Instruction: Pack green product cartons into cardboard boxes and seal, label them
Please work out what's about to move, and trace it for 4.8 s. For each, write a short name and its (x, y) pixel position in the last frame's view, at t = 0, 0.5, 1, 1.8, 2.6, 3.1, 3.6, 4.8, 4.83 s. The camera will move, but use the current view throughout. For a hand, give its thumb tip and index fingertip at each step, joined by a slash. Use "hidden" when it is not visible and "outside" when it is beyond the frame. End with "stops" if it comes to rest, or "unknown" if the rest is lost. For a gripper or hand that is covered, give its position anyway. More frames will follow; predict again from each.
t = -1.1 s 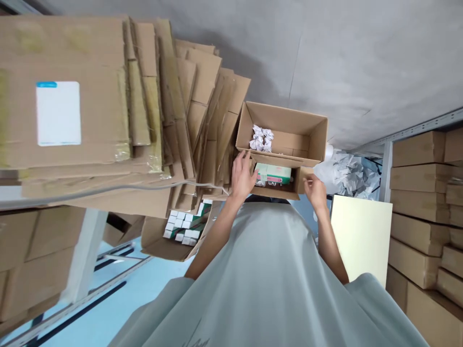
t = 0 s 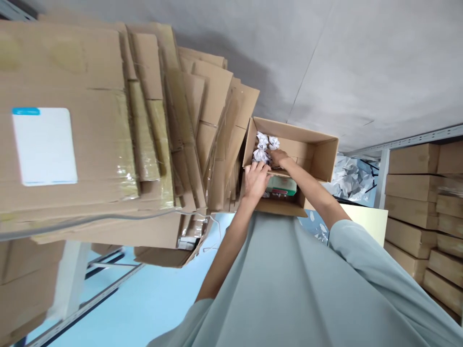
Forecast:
crumpled white paper wad: (272, 154) (302, 160) (297, 189) hidden hidden (285, 184) stops
crumpled white paper wad: (260, 155) (260, 155) (260, 155) (259, 157) (286, 190) (278, 195) stops
left hand: (271, 175)/(271, 173) (273, 172)/(271, 170) (274, 173)/(271, 170) (271, 177)/(271, 174) (274, 175)/(271, 172) (273, 176)/(271, 173) (273, 176)/(271, 172) (274, 175)/(271, 163) (274, 176)/(270, 162)
right hand: (272, 165)/(266, 151) (300, 170)/(302, 153) (297, 200)/(297, 183) (262, 164)/(256, 154) (286, 203)/(284, 182) (293, 176)/(292, 162) (268, 162)/(271, 156) (309, 198)/(312, 191) (308, 198)/(312, 191)

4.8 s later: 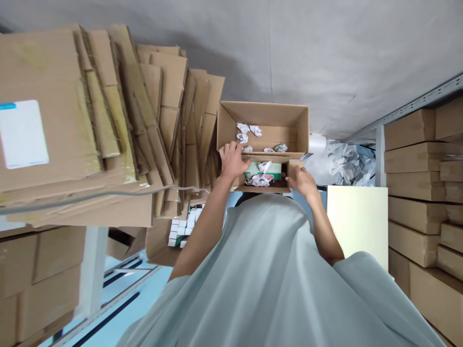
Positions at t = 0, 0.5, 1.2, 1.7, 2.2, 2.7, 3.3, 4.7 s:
small cardboard box with green carton: (265, 175) (262, 178) (300, 222) (346, 248) (351, 246) (365, 258) stops
crumpled white paper wad: (264, 167) (263, 169) (307, 213) (355, 246) (362, 246) (372, 255) (372, 255) hidden
crumpled white paper wad: (262, 180) (261, 182) (292, 220) (340, 243) (347, 243) (363, 257) hidden hidden
left hand: (250, 159)/(245, 146) (241, 181)/(236, 173) (284, 203)/(287, 195) (339, 229)/(344, 222) unknown
right hand: (288, 178)/(294, 171) (290, 182)/(290, 176) (315, 250)/(318, 244) (347, 275)/(350, 273) (359, 276)/(358, 276) (359, 278)/(368, 275) (360, 275)/(380, 278) (375, 278)/(368, 274)

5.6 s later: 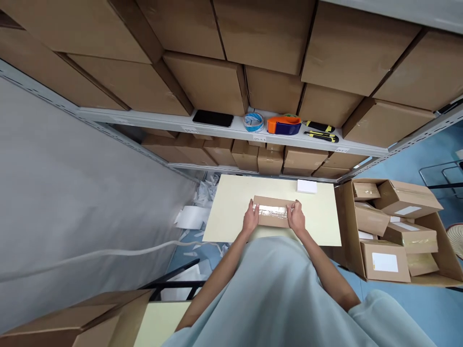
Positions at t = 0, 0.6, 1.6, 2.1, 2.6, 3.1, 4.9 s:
orange and blue tape dispenser: (284, 124) (283, 127) (286, 210) (286, 217) (287, 222) (289, 221) (277, 212)
left hand: (258, 204)/(253, 199) (282, 139)/(271, 123) (264, 215)/(264, 201) (267, 219)/(269, 214) (264, 223)/(267, 223) (239, 217)/(241, 218) (269, 227)/(262, 201)
right hand: (289, 206)/(291, 209) (278, 132)/(288, 121) (288, 219)/(291, 216) (291, 225)/(288, 221) (291, 232)/(293, 230) (293, 231)/(300, 228) (275, 220)/(287, 216)

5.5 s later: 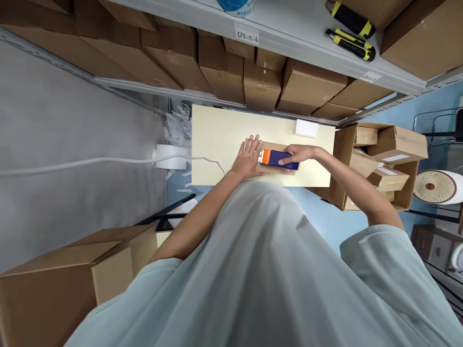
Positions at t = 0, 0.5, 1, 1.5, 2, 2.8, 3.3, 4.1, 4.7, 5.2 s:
orange and blue tape dispenser: (280, 158) (328, 157) (326, 159) (315, 163) (305, 165) (305, 42) (291, 17) stops
left hand: (266, 174)/(261, 140) (270, 171)/(259, 141) (270, 169)/(255, 141) (271, 170)/(257, 141) (270, 174)/(261, 142) (293, 61)/(286, 0) (279, 84)/(275, 56) (289, 172)/(291, 157) unknown
right hand: (278, 169)/(287, 166) (329, 163)/(329, 165) (329, 166)/(328, 166) (309, 170)/(316, 169) (295, 174)/(299, 169) (302, 56)/(310, 52) (291, 21)/(299, 5) (293, 166)/(290, 156) (293, 155)/(295, 146) (296, 151)/(292, 144)

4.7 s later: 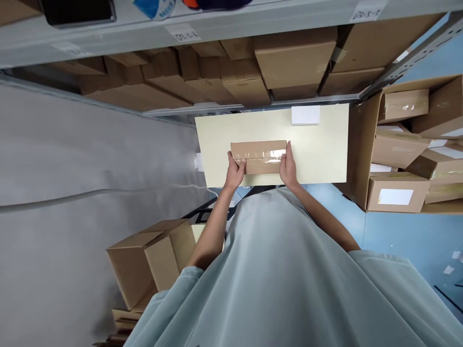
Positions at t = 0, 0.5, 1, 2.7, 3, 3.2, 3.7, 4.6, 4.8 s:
small cardboard box with green carton: (259, 158) (261, 157) (260, 159) (257, 156) (259, 149) (260, 145) (265, 151) stops
right hand: (283, 152)/(289, 139) (283, 148)/(285, 137) (269, 174)/(289, 153) (284, 144)/(284, 145) unknown

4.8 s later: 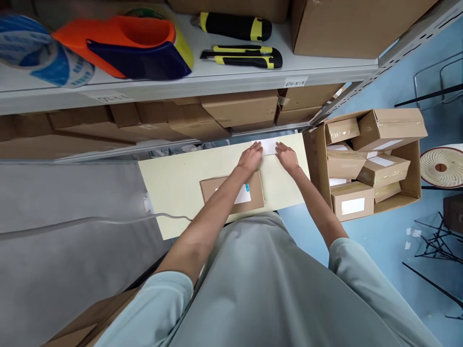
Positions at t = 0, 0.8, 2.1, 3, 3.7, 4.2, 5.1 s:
white adhesive label: (268, 147) (267, 145) (240, 149) (238, 155) (210, 214) (174, 246) (142, 263)
left hand: (260, 158)/(265, 151) (256, 153)/(261, 152) (229, 147)/(228, 150) (226, 160)/(228, 163) (198, 214)/(204, 212) (170, 256)/(181, 250) (139, 283)/(151, 273)
right hand: (278, 154)/(273, 151) (275, 152)/(273, 147) (256, 152)/(252, 142) (255, 153)/(254, 141) (226, 205)/(240, 207) (203, 232)/(228, 234) (180, 237)/(207, 229)

